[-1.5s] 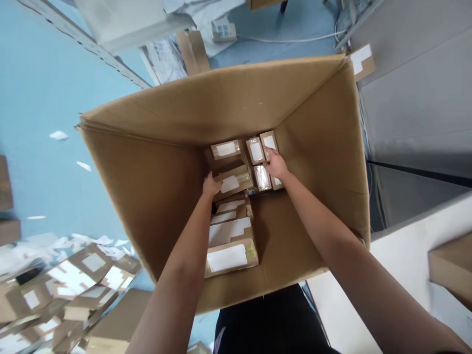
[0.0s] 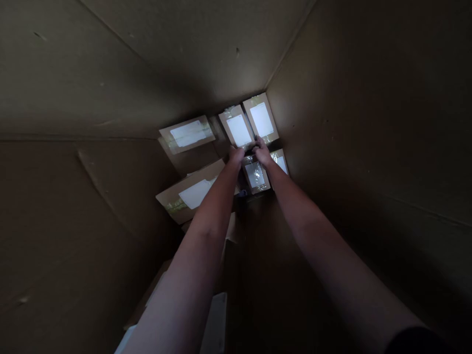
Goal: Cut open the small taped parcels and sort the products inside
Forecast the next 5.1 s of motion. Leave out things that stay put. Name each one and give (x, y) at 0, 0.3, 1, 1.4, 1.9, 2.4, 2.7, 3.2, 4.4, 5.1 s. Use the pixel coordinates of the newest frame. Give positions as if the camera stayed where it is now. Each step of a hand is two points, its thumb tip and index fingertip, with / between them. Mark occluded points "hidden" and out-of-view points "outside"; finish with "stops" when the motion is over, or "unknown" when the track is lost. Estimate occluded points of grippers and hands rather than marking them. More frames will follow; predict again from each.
small taped cardboard parcel with white label: hidden (239, 129) hidden hidden hidden outside outside outside outside outside

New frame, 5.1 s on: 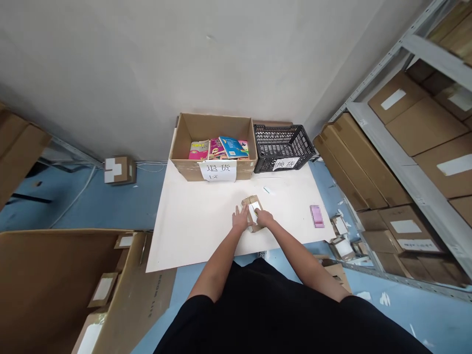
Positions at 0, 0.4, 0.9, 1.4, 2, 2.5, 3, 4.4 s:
small taped cardboard parcel with white label: (253, 213) (256, 212) (245, 207) (251, 209) (249, 212) (251, 212) (254, 215) (255, 214)
yellow and black utility knife: (257, 211) (267, 231) (283, 222) (276, 215) (265, 213) (272, 221) hidden (272, 213)
left hand: (256, 224)/(250, 205) (256, 222)/(250, 205) (255, 213)/(249, 209) (247, 224)/(246, 205) (247, 224)/(251, 206) (249, 224)/(252, 206) (252, 225)/(248, 212) (259, 221)/(250, 205)
right hand: (258, 224)/(256, 214) (271, 239)/(267, 229) (284, 226)/(284, 216) (278, 220)/(277, 209) (269, 220)/(266, 210) (274, 226)/(272, 216) unknown

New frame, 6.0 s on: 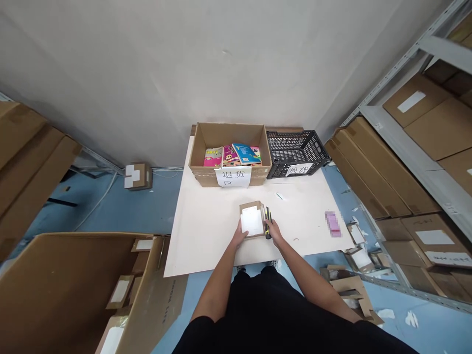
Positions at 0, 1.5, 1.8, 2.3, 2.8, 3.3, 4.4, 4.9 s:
small taped cardboard parcel with white label: (252, 219) (241, 221) (243, 221) (248, 221) (268, 228) (272, 222) (274, 225) (276, 222)
yellow and black utility knife: (268, 222) (243, 217) (251, 237) (272, 233) (291, 225) (298, 225) (289, 223) (291, 224)
left hand: (249, 230)/(241, 217) (241, 235)/(239, 213) (241, 234)/(238, 213) (249, 234)/(242, 216) (271, 235)/(263, 226) (278, 231)/(273, 217) (269, 226)/(264, 218) (269, 232)/(274, 217)
right hand: (264, 219)/(266, 223) (243, 225)/(243, 213) (252, 246)/(249, 238) (275, 239)/(272, 229) (291, 232)/(292, 222) (298, 229)/(297, 222) (282, 228)/(287, 225) (283, 228)/(290, 224)

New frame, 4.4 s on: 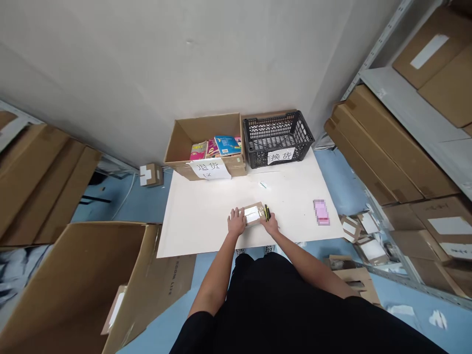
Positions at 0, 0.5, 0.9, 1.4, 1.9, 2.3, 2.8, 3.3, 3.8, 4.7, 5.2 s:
small taped cardboard parcel with white label: (251, 214) (253, 212) (252, 209) (252, 208) (251, 206) (252, 207) (253, 210) (257, 211) (263, 212) stops
yellow and black utility knife: (267, 212) (268, 213) (271, 193) (274, 210) (282, 213) (286, 202) stops
left hand: (244, 216)/(242, 208) (245, 222)/(252, 207) (249, 217)/(246, 207) (251, 217)/(250, 206) (251, 213)/(248, 205) (248, 208)/(241, 202) (248, 209)/(241, 209) (250, 215)/(249, 212) (252, 216)/(252, 214) stops
right hand: (259, 218)/(267, 214) (260, 217)/(270, 214) (264, 196)/(271, 196) (272, 210)/(274, 216) (279, 215)/(283, 222) (283, 206)/(284, 200) (265, 222)/(259, 209) (259, 216)/(261, 203) (267, 216)/(269, 201) (264, 211)/(268, 198) (265, 201)/(265, 198)

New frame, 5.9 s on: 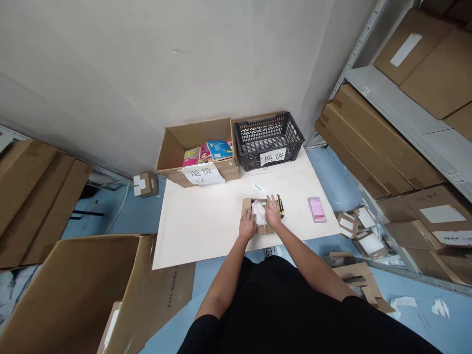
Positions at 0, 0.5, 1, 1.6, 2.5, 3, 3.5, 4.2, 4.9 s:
white packing wrap: (259, 212) (260, 212) (258, 212) (258, 214) (257, 212) (261, 220) (260, 219) (259, 227) hidden
left hand: (255, 222)/(257, 216) (259, 214)/(259, 207) (260, 230)/(260, 225) (254, 239)/(255, 230) (255, 234)/(254, 232) (260, 222)/(261, 212) (259, 228)/(260, 221) (259, 238)/(261, 229) (254, 240)/(255, 240)
right hand: (267, 212)/(260, 207) (267, 216)/(266, 205) (262, 220)/(263, 212) (266, 216)/(264, 205) (263, 215)/(259, 213) (264, 230)/(258, 225) (262, 209)/(257, 206) (257, 210)/(258, 203) (255, 213)/(255, 207)

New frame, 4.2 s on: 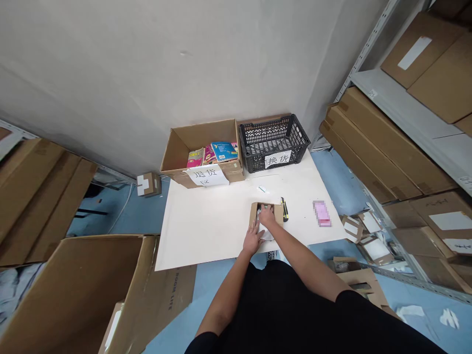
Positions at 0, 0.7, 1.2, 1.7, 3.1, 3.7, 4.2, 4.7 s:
small taped cardboard parcel with white label: (265, 219) (262, 222) (244, 221) (236, 215) (229, 217) stops
green and white product box: hidden hidden (234, 213) (225, 210) (223, 197) (254, 198) (254, 210) (254, 209)
white packing wrap: (264, 230) hidden hidden hidden (220, 216) (220, 216) (227, 210) (225, 213)
left hand: (263, 241)/(265, 232) (258, 243)/(259, 243) (241, 243)/(243, 242) (233, 235)/(234, 233) (226, 237)/(228, 225) (231, 237)/(229, 224) (232, 221)/(236, 213) (228, 235)/(232, 227)
right hand: (261, 212)/(262, 205) (259, 215)/(260, 209) (235, 219)/(235, 207) (226, 213)/(227, 201) (226, 196)/(228, 182) (258, 197)/(261, 184) (253, 213)/(255, 201) (255, 213)/(258, 199)

